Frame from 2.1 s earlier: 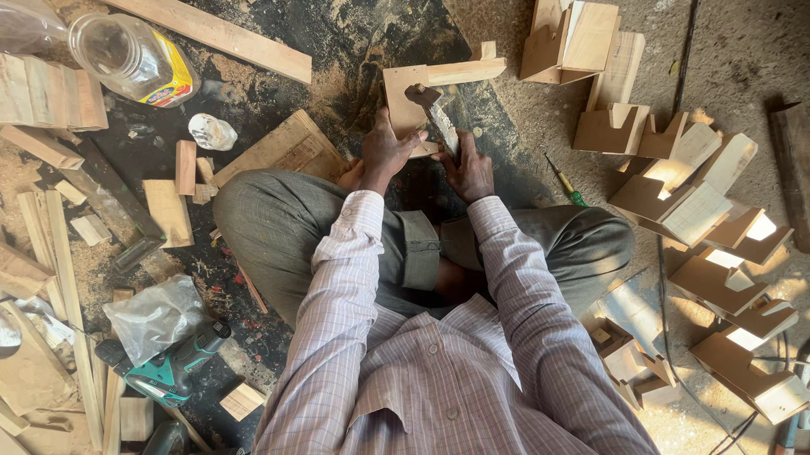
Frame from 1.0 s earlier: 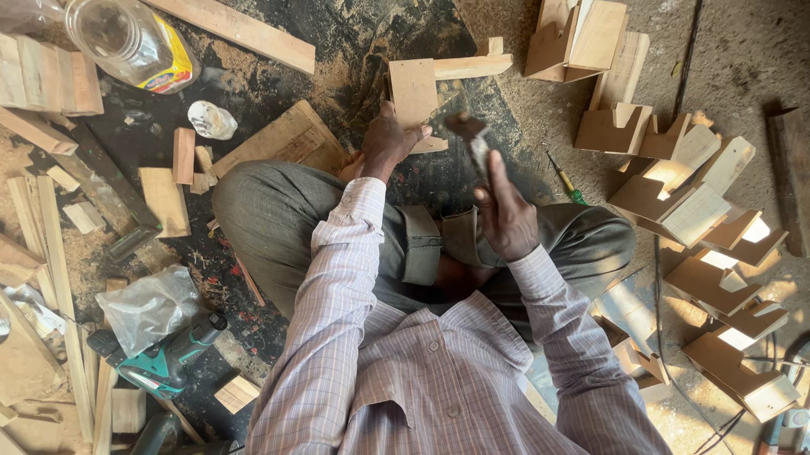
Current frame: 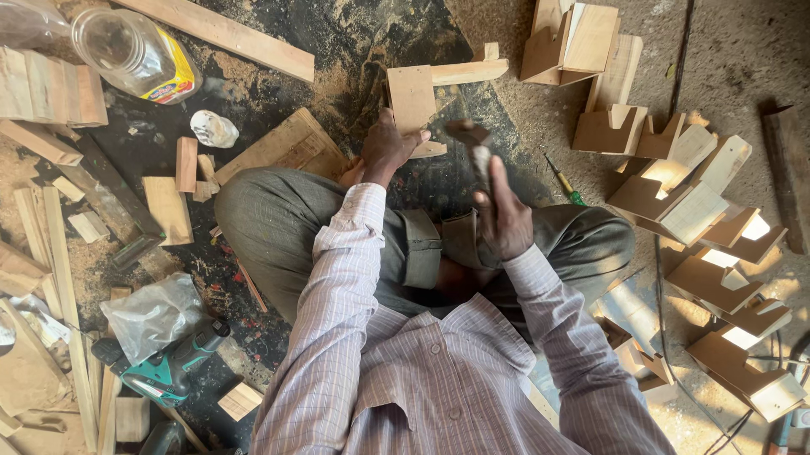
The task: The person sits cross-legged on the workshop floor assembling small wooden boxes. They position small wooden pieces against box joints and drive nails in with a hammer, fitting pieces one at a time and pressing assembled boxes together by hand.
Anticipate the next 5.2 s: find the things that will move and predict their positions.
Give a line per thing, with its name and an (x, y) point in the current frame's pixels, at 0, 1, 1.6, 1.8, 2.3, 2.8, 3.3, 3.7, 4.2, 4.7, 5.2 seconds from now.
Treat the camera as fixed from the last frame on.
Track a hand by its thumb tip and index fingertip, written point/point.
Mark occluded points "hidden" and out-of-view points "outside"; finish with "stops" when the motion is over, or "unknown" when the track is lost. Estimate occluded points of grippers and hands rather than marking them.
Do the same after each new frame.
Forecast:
hammer with worn wooden handle: (481, 162) (459, 163) (509, 163) (507, 163) (495, 161) (508, 164) (495, 163) (501, 139) (499, 155) stops
wooden box with long back board: (423, 95) (423, 95) (428, 94) (401, 15) outside stops
wooden box with long back board: (557, 44) (557, 44) (557, 44) (557, 44) (557, 44) (570, 22) (460, 64) (429, 104) stops
small rectangular wooden panel: (591, 37) (591, 37) (591, 37) (591, 37) (591, 37) (596, 38) (507, 73) (474, 113) stops
small white glue cup: (214, 129) (214, 129) (214, 129) (214, 129) (214, 129) (214, 129) (214, 129) (214, 129) (214, 129) (211, 129) (265, 175)
left hand: (429, 134)/(396, 115) (431, 135)/(396, 120) (400, 93)/(407, 100) (359, 30)/(374, 28) (410, 16)/(402, 14) (580, 71)/(581, 9) (527, 118)/(494, 97) (478, 158)/(463, 134) (174, 213)/(147, 209) (211, 150)/(147, 122) (242, 195)/(151, 180)
right hand: (479, 191)/(502, 156) (470, 200)/(480, 165) (511, 191)/(535, 160) (513, 186)/(537, 155) (513, 179)/(534, 150) (528, 178)/(532, 169) (508, 170)/(514, 183) (504, 159)/(523, 148) (481, 194)/(494, 178) (464, 209)/(474, 192) (318, 303)/(330, 242)

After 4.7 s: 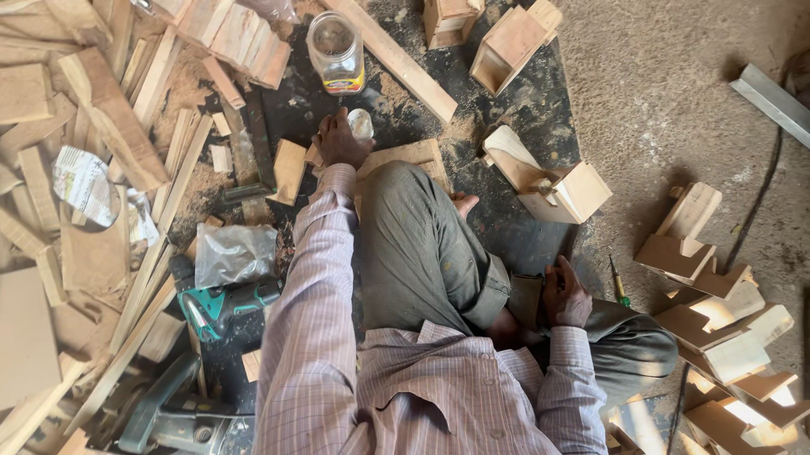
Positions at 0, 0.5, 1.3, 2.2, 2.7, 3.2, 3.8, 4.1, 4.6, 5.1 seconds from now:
wooden box with long back board: (540, 181) (540, 181) (540, 181) (540, 181) (540, 181) (540, 181) (540, 181) (540, 181) (540, 181) (555, 173)
small white glue cup: (359, 125) (433, 174) (498, 211) (519, 217) (526, 217) (538, 216) (496, 148) (483, 149) (477, 163) (477, 163)
left hand: (373, 140)/(344, 102) (464, 178)/(446, 142) (536, 233)/(528, 194) (538, 218)/(564, 192) (536, 224)/(565, 195) (562, 222)/(575, 191) (515, 166)/(501, 130) (492, 170)/(480, 130) (584, 181)/(559, 164) (629, 167)/(586, 175)
right hand: (549, 268)/(561, 258) (498, 275)/(530, 233) (485, 248)/(521, 216) (500, 274)/(538, 239) (513, 278)/(556, 234) (534, 283)/(560, 248) (611, 285)/(628, 261) (617, 283)/(634, 264) (607, 227)/(652, 228) (606, 212)/(650, 215)

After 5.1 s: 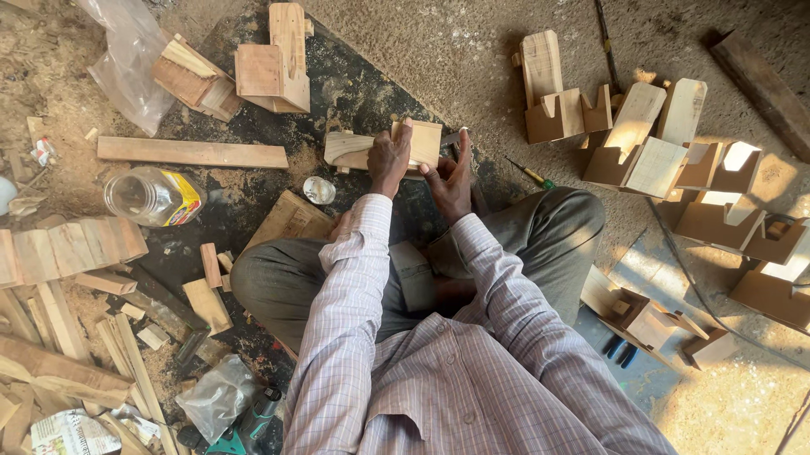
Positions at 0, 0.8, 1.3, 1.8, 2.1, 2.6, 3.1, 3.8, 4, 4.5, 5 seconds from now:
small rectangular wooden panel: (418, 143) (411, 138) (413, 181) (413, 194) (415, 200) (414, 210) (415, 211) (414, 210) (400, 210) (392, 220) (396, 225)
left hand: (410, 113)/(397, 137) (405, 131)/(404, 136) (404, 202)/(396, 176) (402, 222)/(394, 195) (401, 227)/(394, 202) (406, 233)/(399, 210) (408, 236)/(401, 213) (403, 237)/(395, 216) (395, 233)/(382, 216) (371, 236)/(383, 222) (374, 241)/(368, 239)
right hand: (423, 164)/(466, 131) (429, 168)/(480, 130) (412, 235)/(432, 185) (422, 227)/(433, 193) (436, 220)/(442, 191) (437, 225)/(445, 188) (424, 243)/(443, 194) (398, 303)/(405, 225) (417, 300)/(442, 216) (409, 299)/(437, 209) (406, 317)/(412, 243)

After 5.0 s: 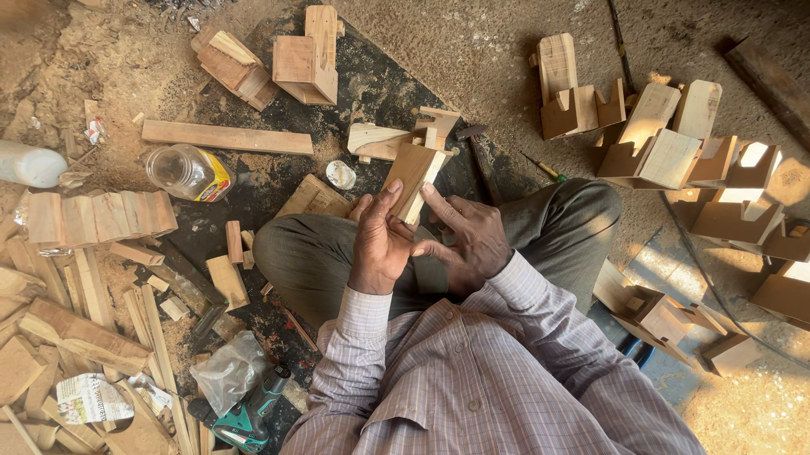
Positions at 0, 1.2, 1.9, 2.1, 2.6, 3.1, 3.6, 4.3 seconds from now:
small rectangular wooden panel: (413, 182) (420, 188) (384, 201) (371, 201) (364, 186) (404, 142) (440, 134) (444, 134)
left hand: (392, 188)/(386, 190) (399, 203)/(372, 195) (374, 208)/(369, 191) (358, 206)/(358, 197) (347, 190)/(351, 184) (391, 142)/(392, 140) (431, 129)/(431, 133) (440, 142)/(431, 133)
right hand: (419, 260)/(427, 184) (441, 222)/(447, 162) (465, 200)/(508, 150) (464, 195)/(503, 149) (448, 168)/(492, 130) (442, 154)/(475, 119) (460, 155)/(494, 126) (463, 153)/(493, 134)

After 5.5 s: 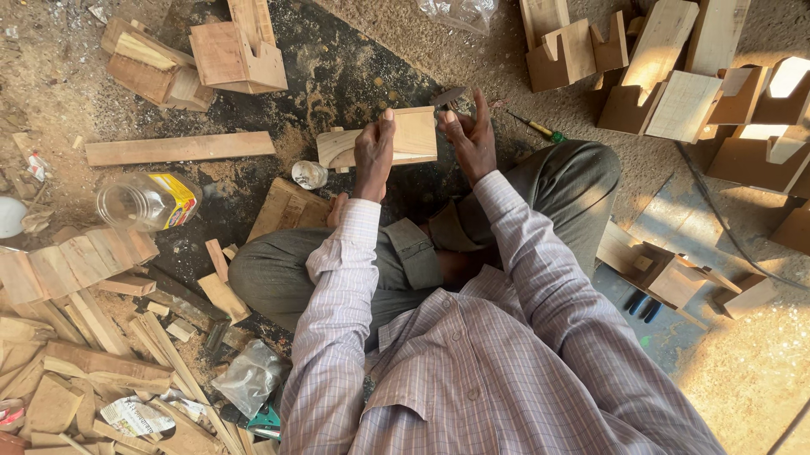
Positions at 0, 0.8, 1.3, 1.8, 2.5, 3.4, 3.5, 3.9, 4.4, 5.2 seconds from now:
wooden box with long back board: (383, 142) (383, 139) (382, 143) (388, 116) (398, 115) stops
small rectangular wooden panel: (408, 135) (408, 136) (409, 138) (416, 152) hidden hidden hidden hidden hidden hidden
left hand: (390, 114)/(394, 132) (392, 105)/(403, 122) (389, 107)/(397, 126) (396, 134)/(400, 138) (403, 173)/(399, 154) stops
right hand: (449, 114)/(478, 87) (434, 103)/(437, 82) (434, 102)/(441, 87) (436, 127)/(453, 84) (426, 163)/(449, 102) (433, 171)/(454, 116) (433, 172)/(457, 119) (427, 174)/(440, 127) (432, 171)/(441, 126) (432, 171)/(439, 125)

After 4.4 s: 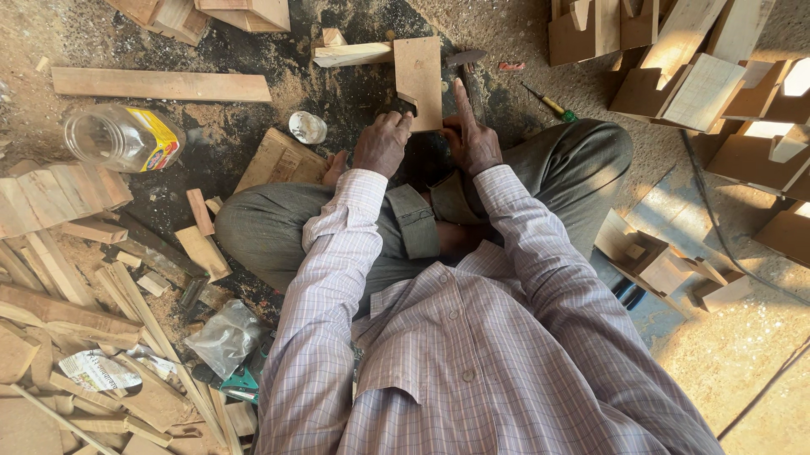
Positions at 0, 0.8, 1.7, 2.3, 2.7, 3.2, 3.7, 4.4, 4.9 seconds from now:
hammer with worn wooden handle: (467, 86) (467, 86) (467, 86) (467, 86) (474, 94) (475, 94) (476, 94) (526, 137) (519, 128)
left hand: (407, 131)/(407, 114) (407, 131)/(406, 115) (400, 132)/(406, 114) (141, 259)/(124, 254) (236, 307)/(225, 302) (210, 279)/(210, 278) (170, 262)/(174, 253) (421, 125)/(421, 123) (425, 117)/(423, 108)
right hand: (444, 133)/(462, 82) (444, 133)/(459, 82) (454, 134)/(468, 82) (460, 129)/(484, 74) (455, 134)/(486, 93) (453, 136)/(487, 96) (449, 123)/(461, 126) (506, 173)/(510, 162) (513, 158)/(510, 149)

